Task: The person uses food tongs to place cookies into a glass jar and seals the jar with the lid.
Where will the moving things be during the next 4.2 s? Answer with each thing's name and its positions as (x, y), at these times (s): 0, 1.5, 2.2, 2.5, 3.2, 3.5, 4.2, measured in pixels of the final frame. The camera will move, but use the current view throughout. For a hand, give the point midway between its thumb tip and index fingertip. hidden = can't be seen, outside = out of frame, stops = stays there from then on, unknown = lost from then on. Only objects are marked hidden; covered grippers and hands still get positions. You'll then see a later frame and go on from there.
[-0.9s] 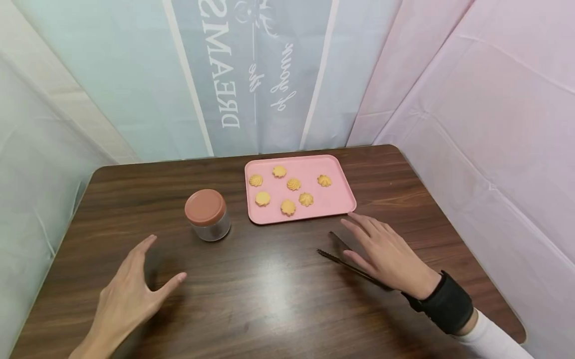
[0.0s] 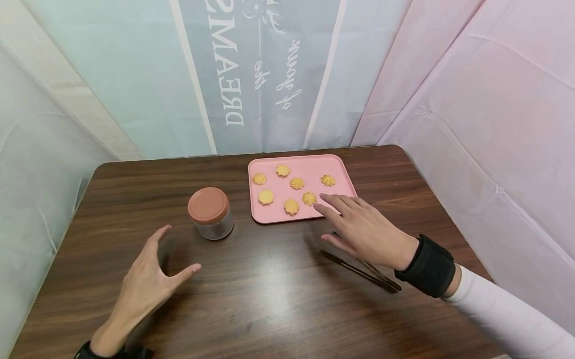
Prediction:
left hand: (184, 246) (197, 234) (201, 229) (204, 226) (208, 217) (209, 214) (221, 214)
right hand: (324, 223) (281, 213) (261, 210) (257, 210) (258, 212) (251, 214) (239, 217)

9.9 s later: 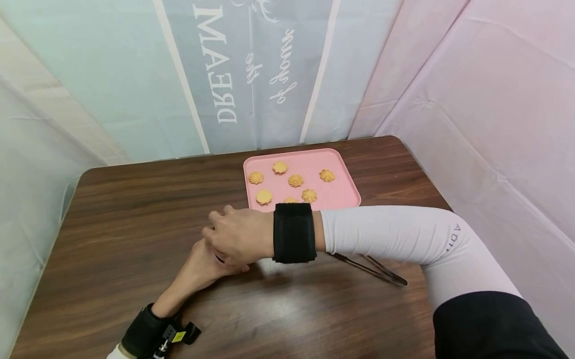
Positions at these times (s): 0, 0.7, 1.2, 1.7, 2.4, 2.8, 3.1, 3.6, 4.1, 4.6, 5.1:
clear glass jar: hidden (228, 257) (228, 255) (233, 247) stops
round reddish-brown jar lid: hidden (229, 249) (230, 243) (243, 232) (265, 221) (275, 222) (281, 225) (287, 232) (290, 241) (292, 249) (293, 258)
right hand: (220, 248) (227, 256) (226, 252) (241, 239) (265, 230) (273, 229) (278, 229) (287, 237) (288, 247) (290, 257) (289, 265)

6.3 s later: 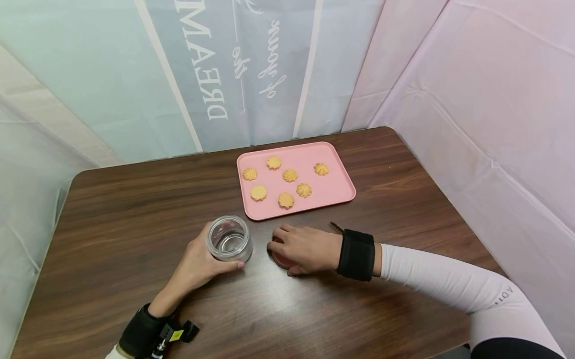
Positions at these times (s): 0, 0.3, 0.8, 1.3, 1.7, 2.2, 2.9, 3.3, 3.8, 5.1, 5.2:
dark metal food tongs: (341, 232) (341, 232) (341, 232) (341, 232) (341, 232) (341, 232) (341, 232) (341, 232) (341, 232) (356, 249) (356, 249)
right hand: (282, 264) (281, 265) (277, 258) (297, 239) (309, 233) (328, 228) (349, 234) (354, 240) (359, 248) (362, 253) (362, 253)

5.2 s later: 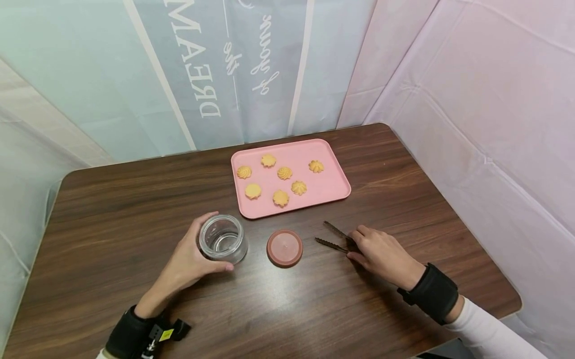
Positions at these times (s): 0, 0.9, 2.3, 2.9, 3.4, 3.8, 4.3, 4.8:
dark metal food tongs: (351, 247) (353, 243) (359, 234) (355, 234) (343, 237) (333, 239) (319, 244) (312, 250)
left hand: (226, 241) (214, 238) (202, 225) (216, 222) (234, 224) (252, 224) (271, 230) (287, 239)
right hand: (357, 251) (359, 246) (360, 237) (353, 235) (341, 237) (329, 237) (318, 240) (310, 244)

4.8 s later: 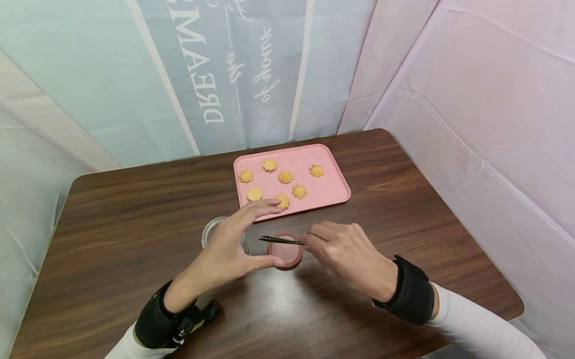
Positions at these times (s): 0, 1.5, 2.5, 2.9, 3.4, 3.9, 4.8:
dark metal food tongs: (302, 243) (295, 248) (294, 244) (291, 236) (292, 240) stops
left hand: (285, 238) (292, 252) (284, 247) (276, 240) (277, 241) (281, 245) (281, 245)
right hand: (308, 244) (304, 250) (295, 243) (302, 233) (301, 230) (295, 233) (302, 251)

